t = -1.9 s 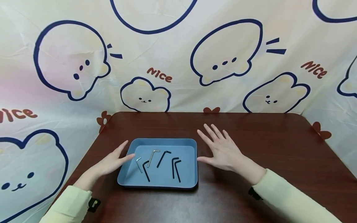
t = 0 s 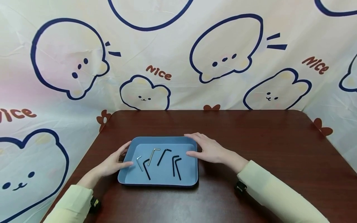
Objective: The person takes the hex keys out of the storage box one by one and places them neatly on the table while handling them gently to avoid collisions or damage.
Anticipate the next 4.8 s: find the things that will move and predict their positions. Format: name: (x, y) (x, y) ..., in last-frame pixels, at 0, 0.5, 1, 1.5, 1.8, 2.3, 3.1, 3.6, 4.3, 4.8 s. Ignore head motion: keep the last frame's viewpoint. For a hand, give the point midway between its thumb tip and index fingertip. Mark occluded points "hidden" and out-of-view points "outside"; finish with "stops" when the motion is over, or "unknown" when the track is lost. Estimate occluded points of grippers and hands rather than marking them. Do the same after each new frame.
black hex key: (178, 168) (178, 168) (178, 168) (178, 168) (178, 169) (178, 170) (178, 170) (179, 169) (180, 160) (185, 154)
right hand: (182, 144) (177, 151) (172, 157) (173, 161) (174, 162) (175, 162) (174, 161) (175, 159) (177, 152) (181, 146)

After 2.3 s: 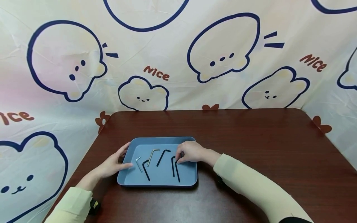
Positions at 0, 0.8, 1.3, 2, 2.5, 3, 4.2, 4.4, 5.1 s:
black hex key: (177, 170) (178, 170) (178, 169) (179, 161) (183, 155) (190, 149) (206, 149) (207, 150) (208, 152)
right hand: (174, 163) (173, 162) (174, 160) (175, 152) (180, 146) (187, 141) (203, 141) (204, 142) (204, 144)

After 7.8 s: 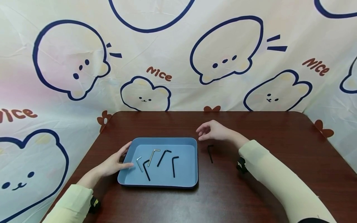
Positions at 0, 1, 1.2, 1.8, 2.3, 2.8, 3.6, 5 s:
right hand: (194, 136) (180, 139) (178, 142) (172, 147) (171, 155) (169, 158) (170, 159) (169, 155)

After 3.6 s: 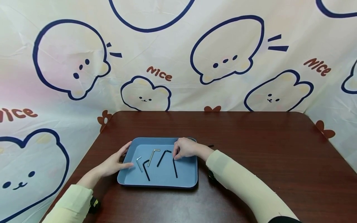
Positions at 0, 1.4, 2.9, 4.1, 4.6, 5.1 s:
black hex key: (175, 167) (174, 163) (191, 150) (211, 152) (217, 155) (220, 156)
right hand: (170, 159) (169, 155) (185, 141) (206, 141) (212, 146) (216, 148)

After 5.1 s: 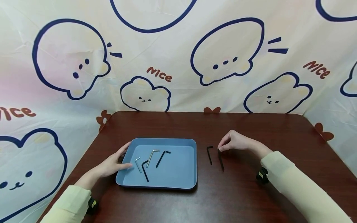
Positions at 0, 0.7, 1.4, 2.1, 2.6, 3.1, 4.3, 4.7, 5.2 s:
right hand: (215, 149) (215, 148) (214, 147) (214, 147) (212, 142) (204, 137) (181, 142) (174, 144) (168, 146)

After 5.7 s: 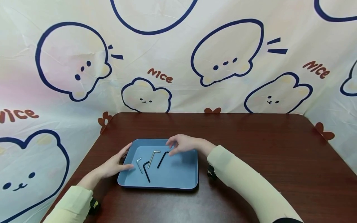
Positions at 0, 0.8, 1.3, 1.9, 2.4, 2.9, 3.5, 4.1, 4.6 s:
black hex key: (162, 159) (161, 160) (161, 160) (166, 165) (167, 166) (165, 162) (168, 157) (172, 154) (180, 150)
right hand: (163, 150) (163, 156) (164, 156) (164, 157) (165, 157) (164, 154) (167, 149) (171, 145) (178, 141)

